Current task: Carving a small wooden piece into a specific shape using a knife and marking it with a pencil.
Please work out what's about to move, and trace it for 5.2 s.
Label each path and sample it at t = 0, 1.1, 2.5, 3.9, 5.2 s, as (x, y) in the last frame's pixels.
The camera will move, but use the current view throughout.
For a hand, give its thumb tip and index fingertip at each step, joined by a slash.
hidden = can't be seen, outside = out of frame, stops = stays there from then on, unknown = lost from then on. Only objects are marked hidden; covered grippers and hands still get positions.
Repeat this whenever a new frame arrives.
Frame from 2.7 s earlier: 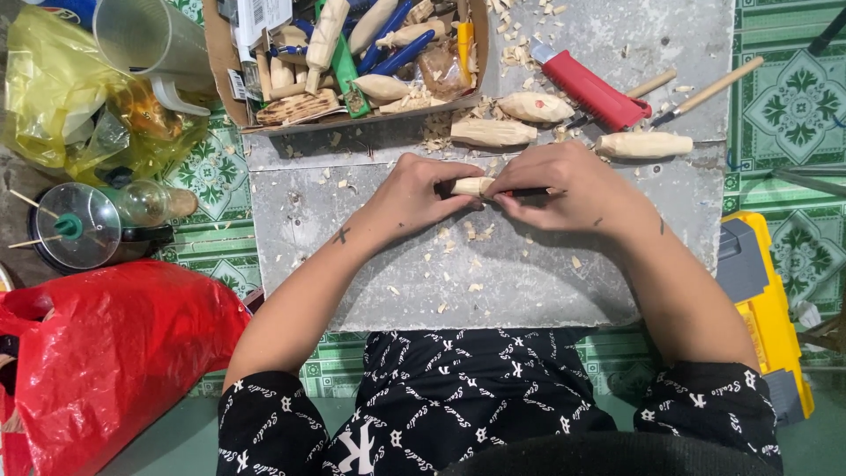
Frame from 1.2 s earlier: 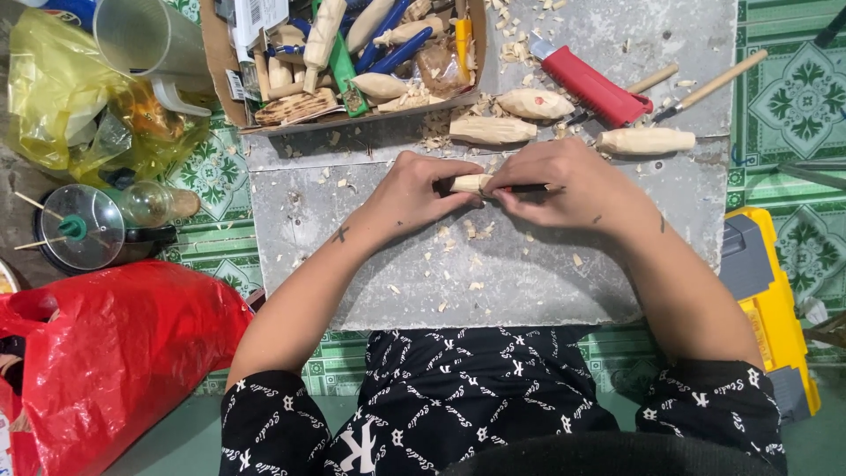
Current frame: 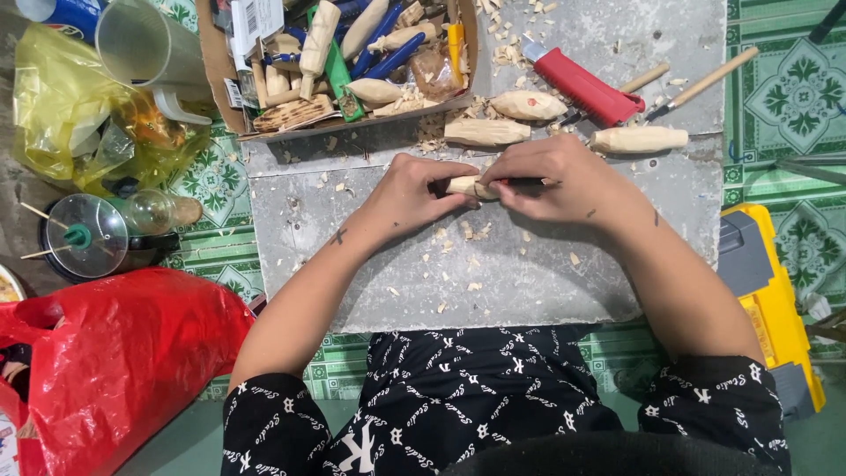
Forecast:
thin black pencil: (521, 181) (523, 185) (539, 157) (516, 166) (513, 170)
left hand: (464, 199)/(474, 171) (464, 202)/(469, 176) (468, 184)/(471, 164) (459, 172)/(467, 161) (458, 175)/(466, 162)
right hand: (496, 190)/(484, 185) (498, 192)/(486, 189) (502, 156)/(496, 157) (492, 180)/(483, 180) (493, 183)/(483, 179)

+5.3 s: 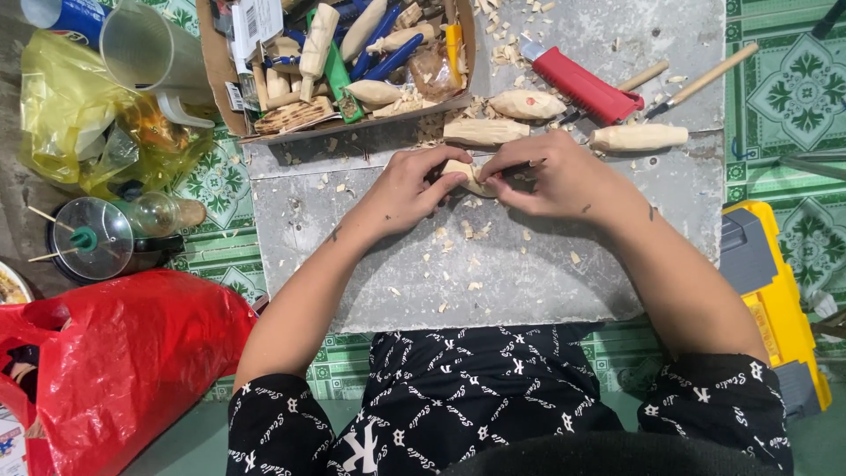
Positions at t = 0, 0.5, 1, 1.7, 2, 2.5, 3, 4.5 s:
left hand: (459, 173)/(467, 162) (458, 174)/(466, 161) (460, 173)/(466, 162) (458, 171)/(467, 162) (453, 161)/(464, 163) (452, 158)/(461, 163) (450, 159)/(459, 162) (444, 152)/(456, 154)

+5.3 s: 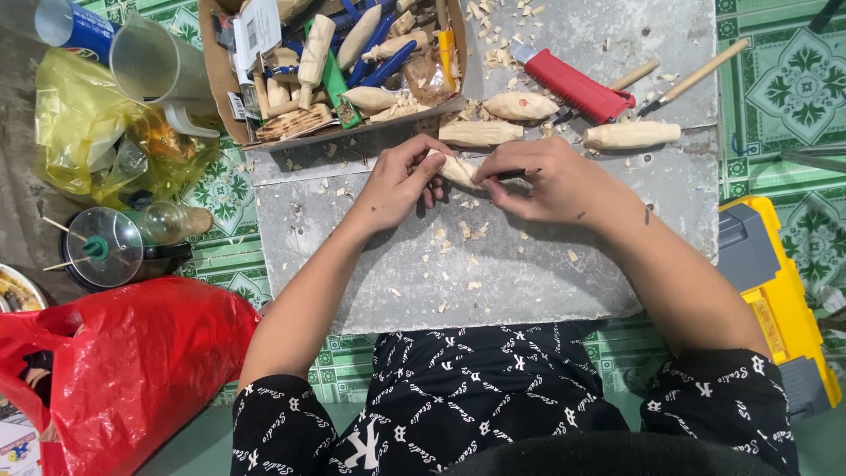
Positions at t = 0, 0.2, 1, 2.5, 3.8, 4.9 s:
small tapered wooden carving with pencil marks: (457, 171) (458, 170) (460, 173) (472, 162) (453, 145) (452, 150)
thin black pencil: (508, 175) (507, 178) (508, 173) (543, 142) (557, 155) (520, 168)
left hand: (440, 154)/(452, 158) (439, 154)/(451, 156) (443, 159)/(453, 161) (448, 162)/(459, 146) (478, 178)/(453, 94) (476, 182)/(464, 104)
right hand: (488, 179)/(476, 181) (490, 184)/(478, 185) (486, 179)/(473, 179) (506, 135)/(493, 141) (497, 132)/(493, 131) (480, 171)/(468, 174)

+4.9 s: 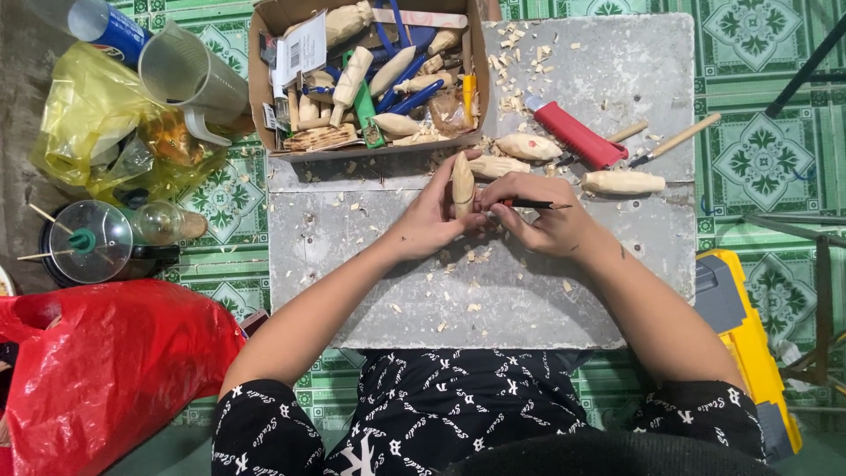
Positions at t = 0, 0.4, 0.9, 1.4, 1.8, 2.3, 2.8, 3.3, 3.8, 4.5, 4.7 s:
thin black pencil: (527, 204) (529, 201) (528, 207) (523, 213) (518, 212) (517, 213) stops
left hand: (482, 215)/(475, 146) (459, 182)/(481, 146) (463, 183)/(467, 167) (468, 184)/(467, 175) (467, 184)/(468, 175) (467, 184)/(467, 174) stops
right hand: (493, 203)/(481, 205) (495, 198)/(485, 201) (492, 206)/(489, 210) (492, 211)/(486, 216) (490, 211)/(480, 214) (490, 213)/(481, 220) (490, 214)/(483, 220) (489, 217)/(482, 223) (490, 214)/(478, 217) (487, 221)/(481, 228) (488, 216)/(475, 219)

